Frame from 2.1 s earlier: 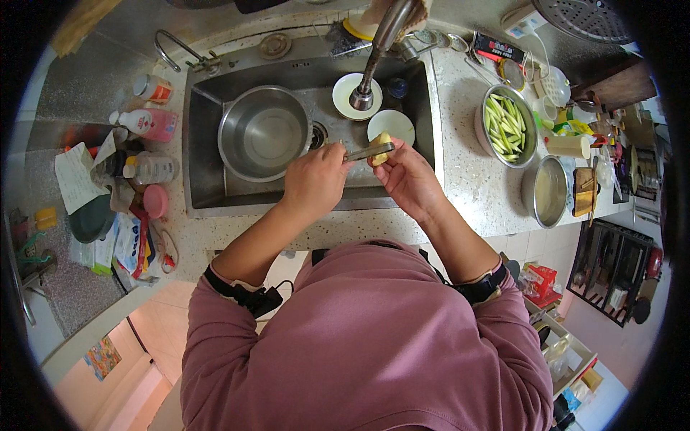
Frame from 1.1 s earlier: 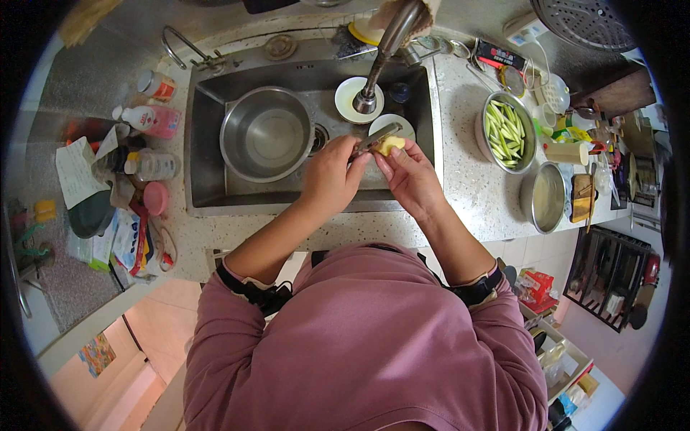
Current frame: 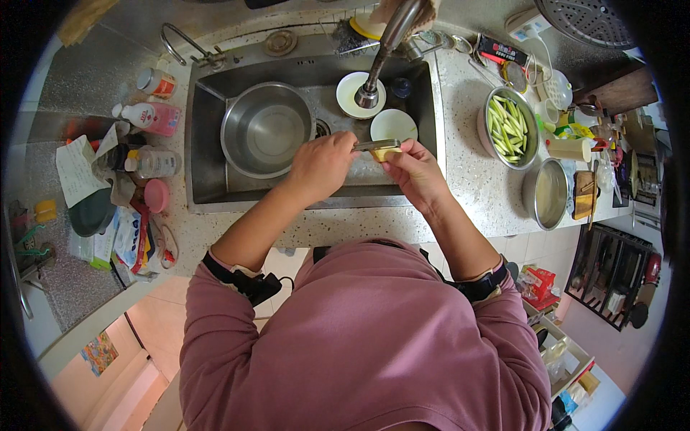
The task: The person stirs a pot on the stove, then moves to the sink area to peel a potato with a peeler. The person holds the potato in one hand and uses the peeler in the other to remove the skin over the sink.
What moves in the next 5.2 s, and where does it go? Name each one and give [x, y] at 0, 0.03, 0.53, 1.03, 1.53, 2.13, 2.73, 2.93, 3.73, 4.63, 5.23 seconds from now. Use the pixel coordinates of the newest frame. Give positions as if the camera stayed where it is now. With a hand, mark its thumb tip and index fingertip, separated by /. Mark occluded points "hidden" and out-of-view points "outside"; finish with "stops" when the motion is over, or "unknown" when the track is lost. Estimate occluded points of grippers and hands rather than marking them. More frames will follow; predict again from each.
metal peeler: [375, 145] [375, 146] [363, 139] [368, 147] [370, 141] [373, 118] [386, 123] [384, 121] [344, 108] [369, 148] [371, 137]
small yellow potato piece: [385, 152] [385, 152] [382, 149] [379, 160] [382, 147] [392, 121] [398, 126] [394, 125] [400, 125] [385, 146] [382, 143]
left hand: [355, 155]/[347, 147] [354, 155]/[347, 147] [345, 153]/[337, 146] [349, 158]/[342, 151] [349, 153]/[341, 147] [365, 147]/[358, 144] [376, 147]/[364, 147] [373, 144]/[361, 146] [340, 131]/[331, 132] [346, 154]/[341, 144] [349, 145]/[336, 141]
right hand: [390, 154]/[398, 149] [390, 155]/[398, 148] [388, 154]/[389, 139] [393, 152]/[383, 142] [392, 140]/[385, 131] [394, 129]/[404, 121] [396, 133]/[408, 132] [393, 132]/[403, 130] [397, 131]/[406, 124] [391, 149]/[387, 134] [386, 145]/[389, 133]

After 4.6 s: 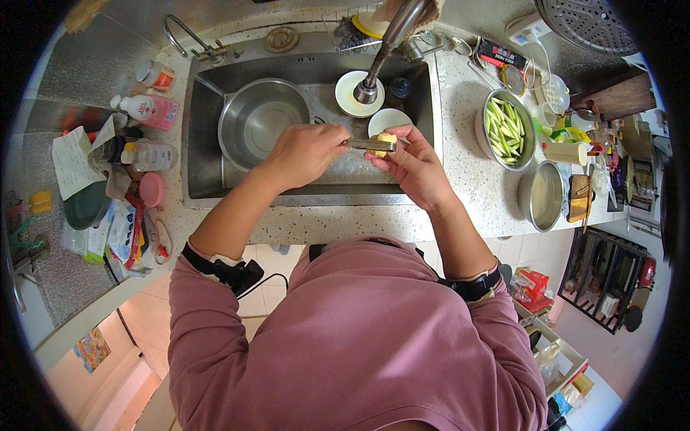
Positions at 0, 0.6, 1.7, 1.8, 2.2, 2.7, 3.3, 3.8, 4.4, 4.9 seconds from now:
metal peeler: [369, 144] [371, 134] [338, 121] [339, 120] [350, 126] [368, 129] [414, 164] [400, 158] [383, 151] [374, 148]
small yellow potato piece: [385, 143] [382, 140] [384, 151] [384, 151] [385, 156] [408, 158] [424, 165] [423, 167] [394, 152] [388, 152]
left hand: [345, 151]/[340, 140] [349, 142]/[336, 137] [333, 140]/[324, 136] [336, 144]/[330, 138] [370, 159]/[367, 153] [378, 165]/[367, 162] [399, 188]/[389, 187] [375, 177]/[369, 179] [369, 174]/[358, 174] [357, 169]/[348, 166]
right hand: [390, 146]/[387, 131] [385, 143]/[388, 131] [390, 162]/[396, 142] [391, 160]/[394, 139] [394, 161]/[395, 143] [412, 167]/[416, 152] [419, 174]/[436, 169] [423, 176]/[436, 175] [393, 162]/[408, 155] [385, 160]/[393, 148]

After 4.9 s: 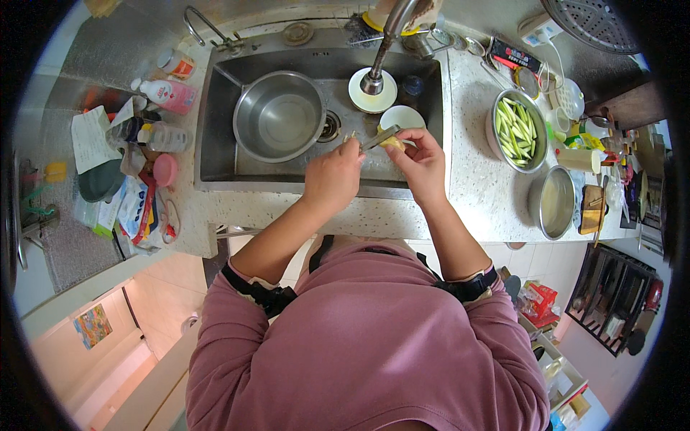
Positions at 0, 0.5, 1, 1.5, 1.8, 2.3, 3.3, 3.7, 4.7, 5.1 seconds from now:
metal peeler: [378, 138] [355, 127] [367, 120] [378, 128] [376, 137] [386, 165] [380, 154] [349, 119] [375, 175] [354, 121]
small yellow potato piece: [391, 141] [379, 142] [377, 151] [384, 158] [387, 159] [388, 156] [374, 170] [376, 152] [375, 173] [388, 157]
left hand: [360, 157]/[352, 154] [341, 151]/[334, 148] [360, 147]/[351, 145] [367, 154]/[361, 150] [364, 163]/[362, 153] [362, 170]/[364, 159] [364, 179]/[363, 176] [358, 165]/[354, 162] [355, 183]/[348, 178] [339, 140]/[331, 135]
right hand: [388, 149]/[396, 137] [381, 153]/[387, 140] [380, 162]/[384, 148] [392, 167]/[393, 150] [397, 164]/[392, 149] [394, 161]/[386, 146] [379, 173]/[375, 155] [384, 161]/[383, 132] [384, 184]/[373, 155] [391, 169]/[390, 139]

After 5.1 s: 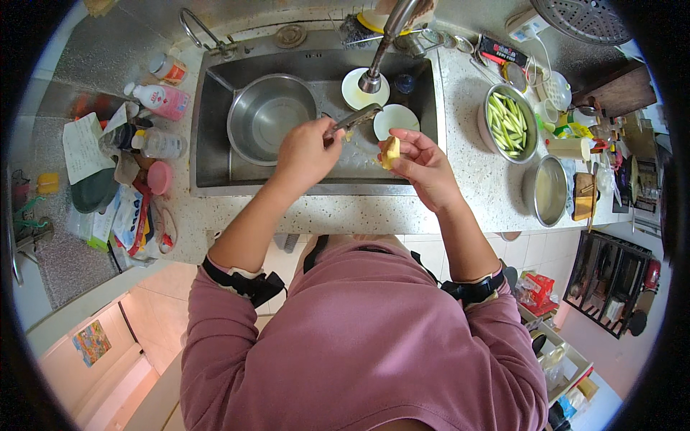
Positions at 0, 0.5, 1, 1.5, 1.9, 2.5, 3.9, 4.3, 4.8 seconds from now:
metal peeler: [355, 119] [378, 145] [339, 121] [376, 138] [374, 135] [375, 140] [346, 129] [372, 141] [375, 149]
small yellow potato piece: [390, 152] [387, 146] [391, 150] [384, 142] [383, 146] [381, 140] [396, 140] [393, 147] [385, 151]
left hand: [340, 138]/[331, 133] [357, 158]/[345, 155] [327, 138]/[316, 139] [360, 158]/[349, 157] [357, 156]/[345, 155] [359, 158]/[348, 155] [334, 146]/[325, 145] [354, 156]/[348, 147] [355, 160]/[347, 154]
right hand: [394, 163]/[391, 135] [389, 153]/[394, 141] [393, 157]/[391, 144] [391, 146]/[392, 136] [385, 149]/[385, 141] [390, 140]/[391, 138] [407, 146]/[397, 134] [393, 154]/[394, 136] [390, 156]/[391, 139]

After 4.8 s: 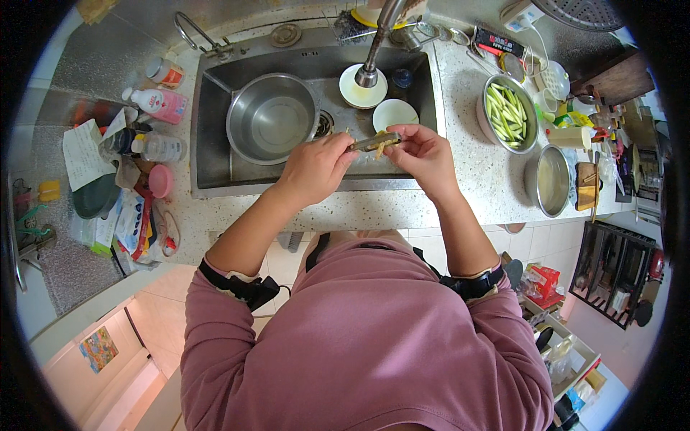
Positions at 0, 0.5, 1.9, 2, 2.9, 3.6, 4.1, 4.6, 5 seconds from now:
metal peeler: [374, 142] [377, 153] [386, 134] [387, 133] [361, 116] [361, 108] [381, 133] [376, 142] [374, 144]
small yellow potato piece: [384, 144] [383, 159] [394, 143] [395, 142] [396, 140] [382, 143] [390, 134] [383, 151] [382, 154]
left hand: [354, 155]/[346, 148] [356, 161]/[346, 155] [365, 150]/[353, 146] [367, 150]/[355, 144] [351, 137]/[341, 135] [376, 136]/[378, 131] [367, 150]/[355, 147] [354, 152]/[346, 147] [352, 153]/[344, 148]
right hand: [389, 149]/[390, 132] [388, 163]/[387, 146] [387, 151]/[401, 141] [389, 150]/[403, 140] [392, 150]/[403, 138] [395, 145]/[392, 130] [400, 136]/[397, 123] [394, 143]/[383, 139] [394, 146]/[380, 138]

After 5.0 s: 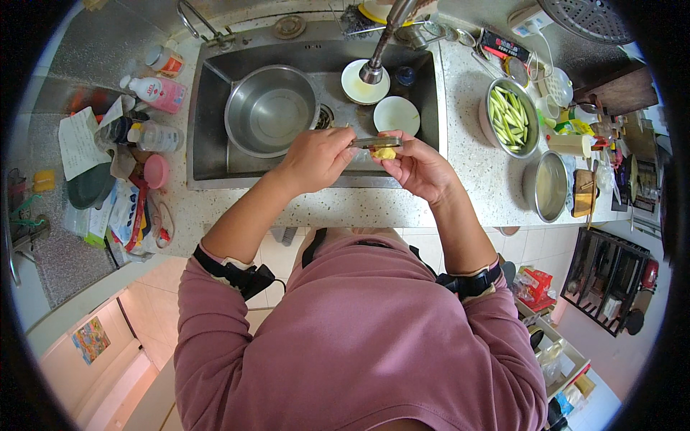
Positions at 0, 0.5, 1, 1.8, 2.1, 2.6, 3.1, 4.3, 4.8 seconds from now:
metal peeler: [376, 142] [370, 152] [364, 116] [385, 123] [392, 124] [387, 123] [385, 116] [400, 137] [363, 113]
small yellow potato piece: [384, 152] [386, 141] [387, 137] [392, 135] [392, 138] [394, 132] [394, 139] stops
left hand: [354, 150]/[346, 145] [348, 157]/[338, 151] [367, 150]/[363, 139] [376, 141]/[370, 133] [379, 137]/[370, 135] [373, 140]/[364, 131] [376, 145]/[375, 138] [379, 148]/[380, 137] [355, 133]/[352, 117]
right hand: [396, 145]/[382, 136] [398, 138]/[385, 129] [398, 139]/[391, 124] [390, 148]/[401, 126] [390, 150]/[402, 129] [394, 145]/[406, 121] [401, 146]/[398, 123] [402, 138]/[391, 129] [402, 149]/[389, 127]

